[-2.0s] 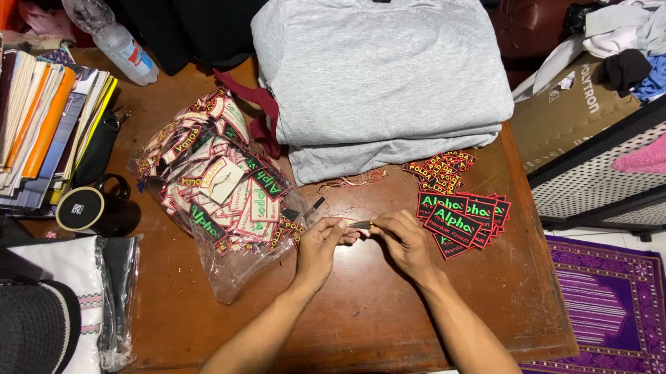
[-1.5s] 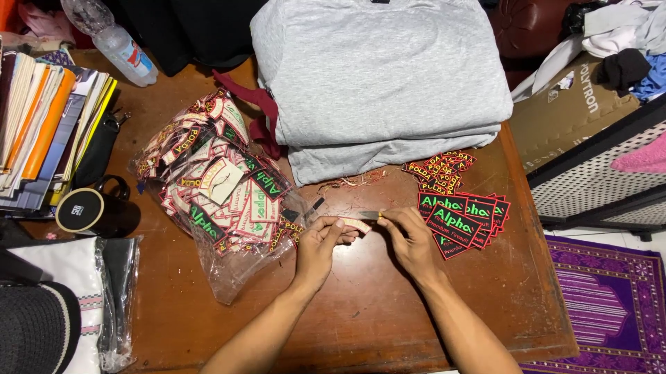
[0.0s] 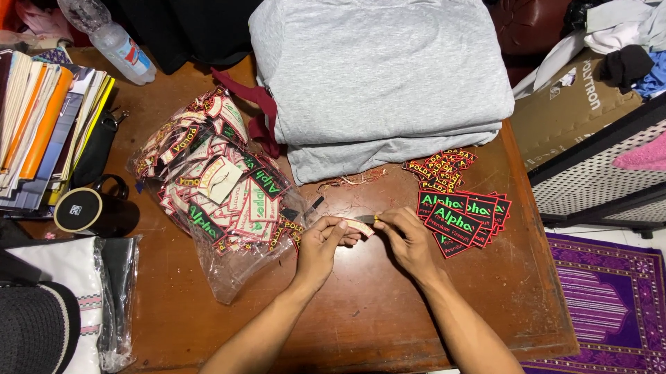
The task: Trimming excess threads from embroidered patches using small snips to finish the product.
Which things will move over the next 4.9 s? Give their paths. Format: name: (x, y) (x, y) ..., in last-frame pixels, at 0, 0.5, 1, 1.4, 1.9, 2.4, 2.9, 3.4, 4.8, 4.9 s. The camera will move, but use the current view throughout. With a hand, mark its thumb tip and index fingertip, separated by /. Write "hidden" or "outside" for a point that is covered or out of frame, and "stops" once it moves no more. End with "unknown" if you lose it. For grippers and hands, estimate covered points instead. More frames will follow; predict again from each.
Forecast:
yellow-handled thread snips: (376, 219) (378, 219) (373, 221) (373, 220) (371, 222) (372, 224) (371, 224) (370, 224) (390, 211) (387, 211)
right hand: (376, 224)/(375, 221) (374, 224)/(373, 215) (372, 228)/(369, 218) (372, 226)/(371, 216) (372, 228)/(369, 220) (371, 230)/(370, 220) (372, 229)/(369, 222) (372, 230)/(369, 221) (387, 215)/(388, 205) (384, 217)/(384, 206)

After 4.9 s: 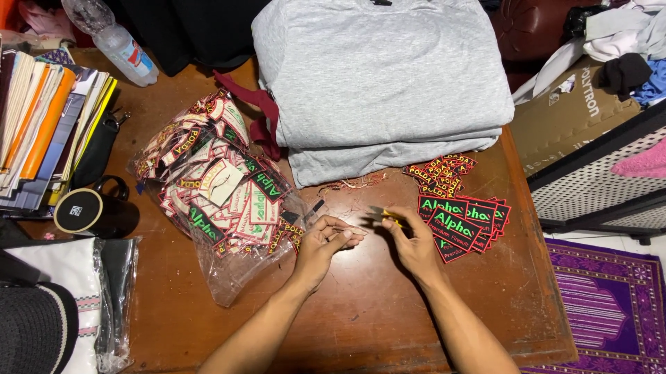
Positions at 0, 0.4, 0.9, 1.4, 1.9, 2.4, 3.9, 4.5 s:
yellow-handled thread snips: (387, 215) (373, 228) (371, 231) (371, 233) (376, 227) (372, 232) (384, 223) (386, 218)
right hand: (384, 221)/(385, 210) (373, 234)/(370, 224) (373, 237)/(369, 228) (372, 238)/(368, 231) (374, 234)/(372, 223) (372, 239)/(368, 231) (381, 229)/(380, 220) (386, 217)/(382, 208)

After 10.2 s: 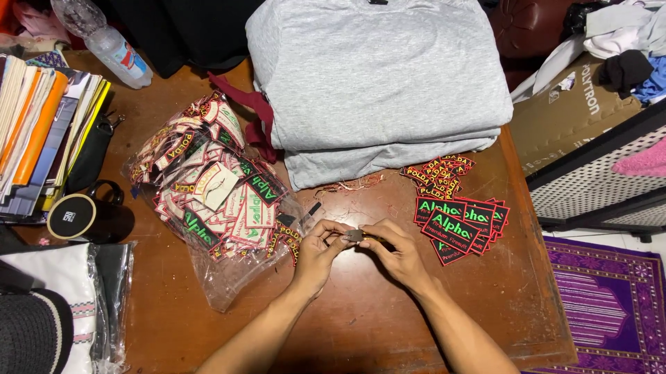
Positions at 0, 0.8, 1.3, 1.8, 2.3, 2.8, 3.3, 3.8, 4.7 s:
yellow-handled thread snips: (363, 236) (364, 238) (385, 217) (384, 233) (383, 234) (380, 238) (384, 238) (382, 239) (387, 244)
curved POLDA embroidered patch: (347, 237) (345, 239) (347, 233) (359, 243) (360, 245) (355, 239) (361, 246) (355, 240) (360, 254)
left hand: (348, 235)/(344, 231) (349, 236)/(345, 233) (344, 230)/(344, 228) (355, 242)/(355, 238) (356, 242)/(356, 239) (355, 240)/(355, 233) (356, 240)/(358, 237) (347, 234)/(349, 234) (356, 247)/(365, 243)
right hand: (362, 241)/(359, 229) (361, 241)/(359, 232) (380, 220)/(378, 211) (367, 232)/(364, 222) (367, 236)/(367, 235) (364, 242)/(364, 230) (369, 237)/(367, 239) (365, 242)/(365, 238) (368, 250)/(372, 252)

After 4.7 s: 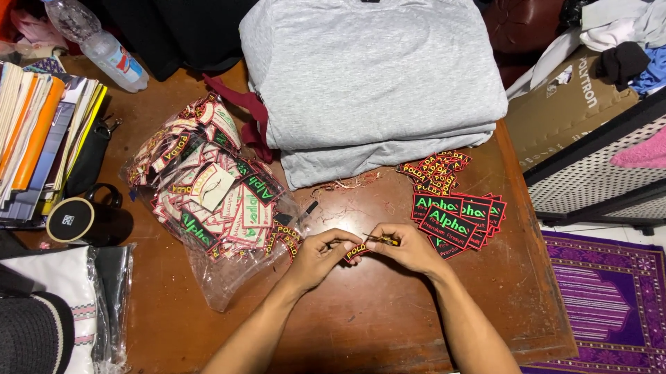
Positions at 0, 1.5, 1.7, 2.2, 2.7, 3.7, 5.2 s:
yellow-handled thread snips: (383, 240) (385, 243) (383, 242) (381, 247) (381, 245) (382, 236) (366, 227)
curved POLDA embroidered patch: (356, 250) (359, 255) (358, 252) (360, 258) (360, 257) (358, 243) (341, 229)
left hand: (352, 244)/(360, 240) (352, 250)/(355, 247) (354, 250)/(356, 247) (349, 246)/(351, 246) (349, 241)/(355, 235) (356, 245)/(354, 238) (344, 232)/(343, 227)
right hand: (364, 246)/(368, 248) (367, 252)/(370, 252) (365, 249)/(363, 244) (366, 259)/(364, 255) (366, 255)/(365, 252) (364, 242)/(362, 236) (364, 236)/(358, 222)

